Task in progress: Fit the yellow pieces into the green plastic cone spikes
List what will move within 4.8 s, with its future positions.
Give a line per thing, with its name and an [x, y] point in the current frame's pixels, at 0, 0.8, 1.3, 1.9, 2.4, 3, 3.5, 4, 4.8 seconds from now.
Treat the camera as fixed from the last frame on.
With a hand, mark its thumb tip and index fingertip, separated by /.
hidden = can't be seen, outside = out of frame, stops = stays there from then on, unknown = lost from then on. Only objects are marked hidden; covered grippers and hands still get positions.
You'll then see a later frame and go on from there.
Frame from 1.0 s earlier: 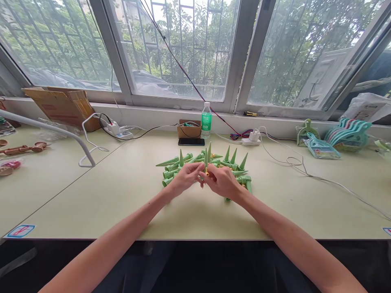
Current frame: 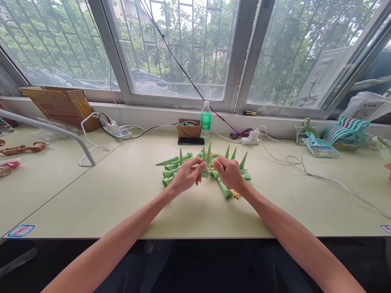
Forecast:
green plastic cone spike: [204, 163] [205, 169] [204, 170] stops
left hand: [208, 164]/[203, 170] [205, 174]/[203, 174] [209, 174]/[203, 174] [201, 162]/[194, 174] [200, 164]/[197, 173] [202, 169]/[203, 171] [201, 166]/[202, 168] [211, 174]/[208, 173] [210, 174]/[212, 176]
right hand: [214, 161]/[221, 171] [223, 155]/[226, 161] [224, 158]/[225, 162] [230, 161]/[228, 164] [232, 165]/[230, 166] [231, 168]/[227, 165] [228, 165]/[224, 162] [219, 165]/[216, 164] [212, 166]/[211, 169]

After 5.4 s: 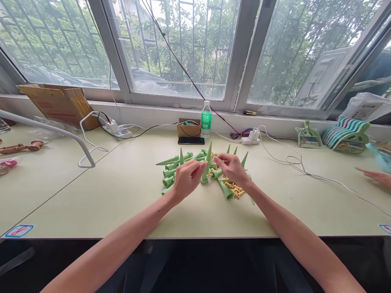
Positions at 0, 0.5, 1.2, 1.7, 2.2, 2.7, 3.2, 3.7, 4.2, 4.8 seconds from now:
green plastic cone spike: [205, 173] [205, 173] [203, 171] [198, 164] [198, 163] [199, 163] [200, 163] [199, 163] [201, 164] [198, 162]
small yellow plastic piece: [213, 160] [215, 158] [212, 161] [211, 163] [206, 166] stops
left hand: [204, 164]/[198, 177] [208, 166]/[205, 165] [208, 167]/[205, 172] [204, 161]/[201, 165] stops
right hand: [214, 158]/[215, 166] [216, 158]/[218, 167] [213, 162]/[212, 165] [212, 164]/[212, 167] [209, 168]/[207, 168] [208, 169]/[207, 169] [208, 168]/[210, 172] [208, 167]/[214, 174] [209, 165]/[221, 175] [208, 168]/[209, 169]

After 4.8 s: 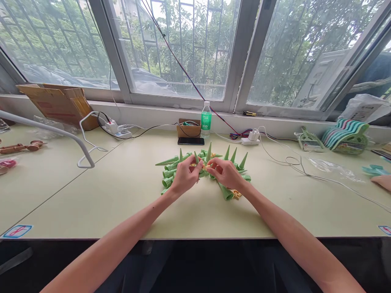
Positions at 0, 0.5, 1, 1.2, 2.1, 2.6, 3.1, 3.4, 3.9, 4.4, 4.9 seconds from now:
right hand: [208, 169]/[209, 169] [208, 168]/[216, 175] [208, 167]/[214, 175] [208, 169]/[211, 174] [207, 169]/[206, 170] [208, 168]/[213, 177] [207, 169]/[210, 171] [209, 168]/[215, 176] [208, 169]/[211, 173] [208, 170]/[209, 172] [209, 169]/[215, 176]

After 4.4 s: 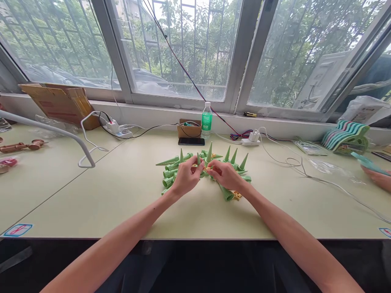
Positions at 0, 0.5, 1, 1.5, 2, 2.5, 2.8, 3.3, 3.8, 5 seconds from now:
right hand: [208, 170]/[210, 172] [209, 169]/[215, 176] [208, 171]/[210, 173] [208, 172]/[217, 178] [208, 171]/[213, 177] [207, 172]/[209, 175] [207, 172]/[211, 177] [208, 172]/[214, 179] [207, 173]/[209, 174] [207, 172]/[211, 177]

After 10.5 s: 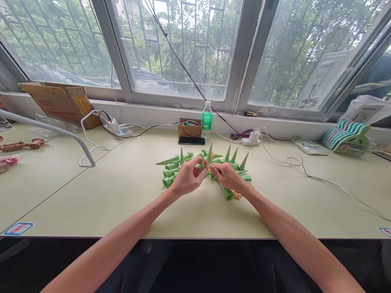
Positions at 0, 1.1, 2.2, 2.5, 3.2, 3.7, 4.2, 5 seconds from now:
green plastic cone spike: [202, 165] [202, 165] [200, 162] [202, 163] [204, 167] [204, 167] [207, 162] [232, 151]
left hand: [208, 170]/[207, 169] [209, 168]/[208, 164] [206, 162]/[203, 164] [208, 163]/[205, 166] [206, 166]/[206, 170] stops
right hand: [211, 167]/[219, 176] [212, 165]/[217, 175] [207, 172]/[212, 174] [205, 176]/[212, 179] [208, 177]/[212, 183] [208, 176]/[212, 183] [205, 173]/[209, 174] [227, 152]/[233, 161]

